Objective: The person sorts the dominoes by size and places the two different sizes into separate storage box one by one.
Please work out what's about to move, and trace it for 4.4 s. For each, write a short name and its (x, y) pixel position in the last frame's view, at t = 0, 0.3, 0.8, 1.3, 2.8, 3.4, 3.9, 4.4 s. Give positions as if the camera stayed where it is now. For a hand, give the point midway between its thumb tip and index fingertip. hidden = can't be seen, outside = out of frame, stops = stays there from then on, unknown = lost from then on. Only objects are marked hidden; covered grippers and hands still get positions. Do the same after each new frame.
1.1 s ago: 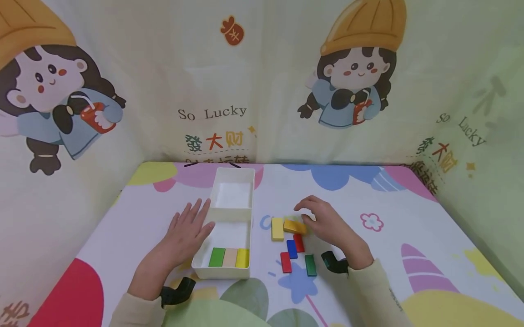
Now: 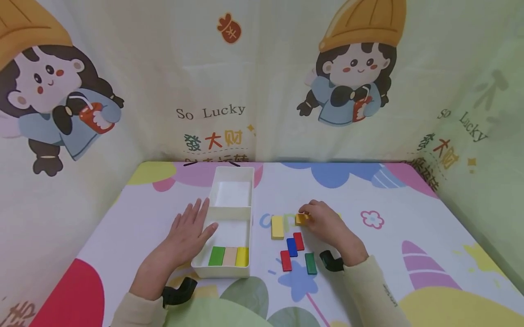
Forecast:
large orange domino: (303, 219) (302, 220) (304, 219) (302, 221) (306, 220) (292, 216) (254, 217) (234, 228)
right hand: (300, 222) (296, 225) (298, 226) (296, 229) (298, 226) (284, 223) (248, 223) (226, 235)

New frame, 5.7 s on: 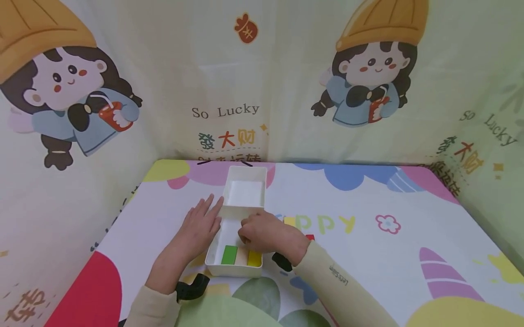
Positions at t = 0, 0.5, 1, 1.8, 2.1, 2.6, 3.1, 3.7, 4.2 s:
large pale yellow domino: (290, 222) (290, 222) (290, 222) (290, 222) (290, 222) (291, 230) (290, 232) (285, 230) (283, 225)
right hand: (245, 246) (241, 242) (264, 225) (293, 222) (290, 231) (286, 237) (282, 239) (281, 236) (276, 231)

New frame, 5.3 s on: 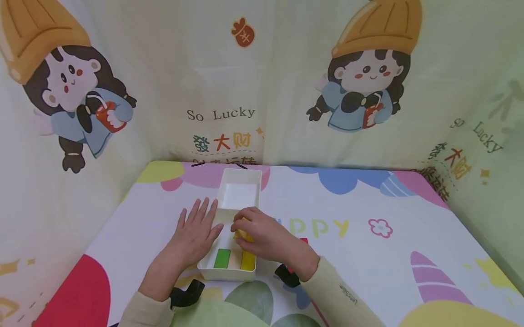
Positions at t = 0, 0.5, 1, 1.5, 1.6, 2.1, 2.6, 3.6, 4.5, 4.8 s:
large pale yellow domino: (242, 234) (231, 239) (234, 241) (237, 244) stops
small red domino: (305, 241) (305, 241) (305, 241) (305, 241) (305, 241) (305, 241) (305, 241) (306, 245) (304, 233) (297, 228)
right hand: (233, 239) (228, 241) (226, 245) (229, 249) (231, 248) (261, 239) (296, 237) (302, 251) (298, 240) (292, 235)

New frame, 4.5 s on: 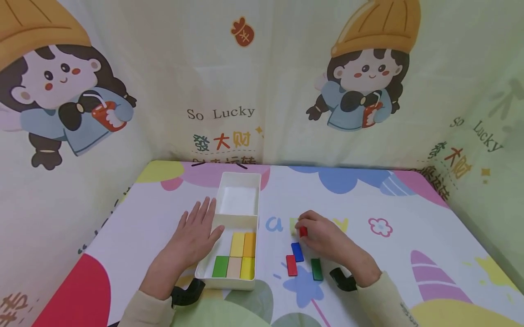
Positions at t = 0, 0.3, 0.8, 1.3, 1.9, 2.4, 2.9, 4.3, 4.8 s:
small red domino: (303, 232) (297, 226) (289, 216) (283, 208) (266, 202) (247, 203) (245, 207) (255, 213) (255, 213)
right hand: (297, 239) (292, 234) (285, 223) (279, 217) (261, 209) (242, 210) (241, 218) (246, 211) (267, 204)

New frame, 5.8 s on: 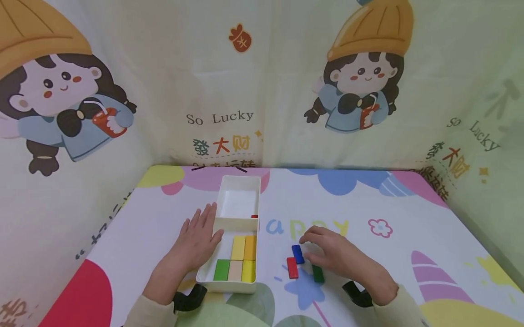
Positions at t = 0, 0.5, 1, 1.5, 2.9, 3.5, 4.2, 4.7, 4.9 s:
small dark green domino: (318, 273) (317, 264) (313, 260) hidden (311, 250) (314, 250) (313, 250) (315, 246) (315, 246)
small red domino: (292, 268) (292, 268) (292, 268) (289, 257) (286, 254) stops
right hand: (303, 254) (302, 266) (297, 267) (289, 263) (307, 256) stops

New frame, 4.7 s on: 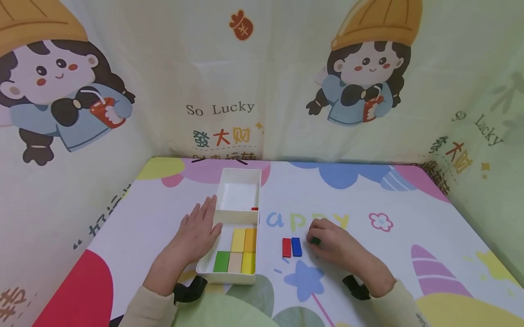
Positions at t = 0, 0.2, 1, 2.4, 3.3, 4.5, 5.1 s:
small dark green domino: (315, 241) (315, 240) (304, 227) (252, 194) (239, 201) hidden hidden
right hand: (311, 249) (310, 248) (299, 235) (246, 201) (233, 211) (238, 216) (241, 218)

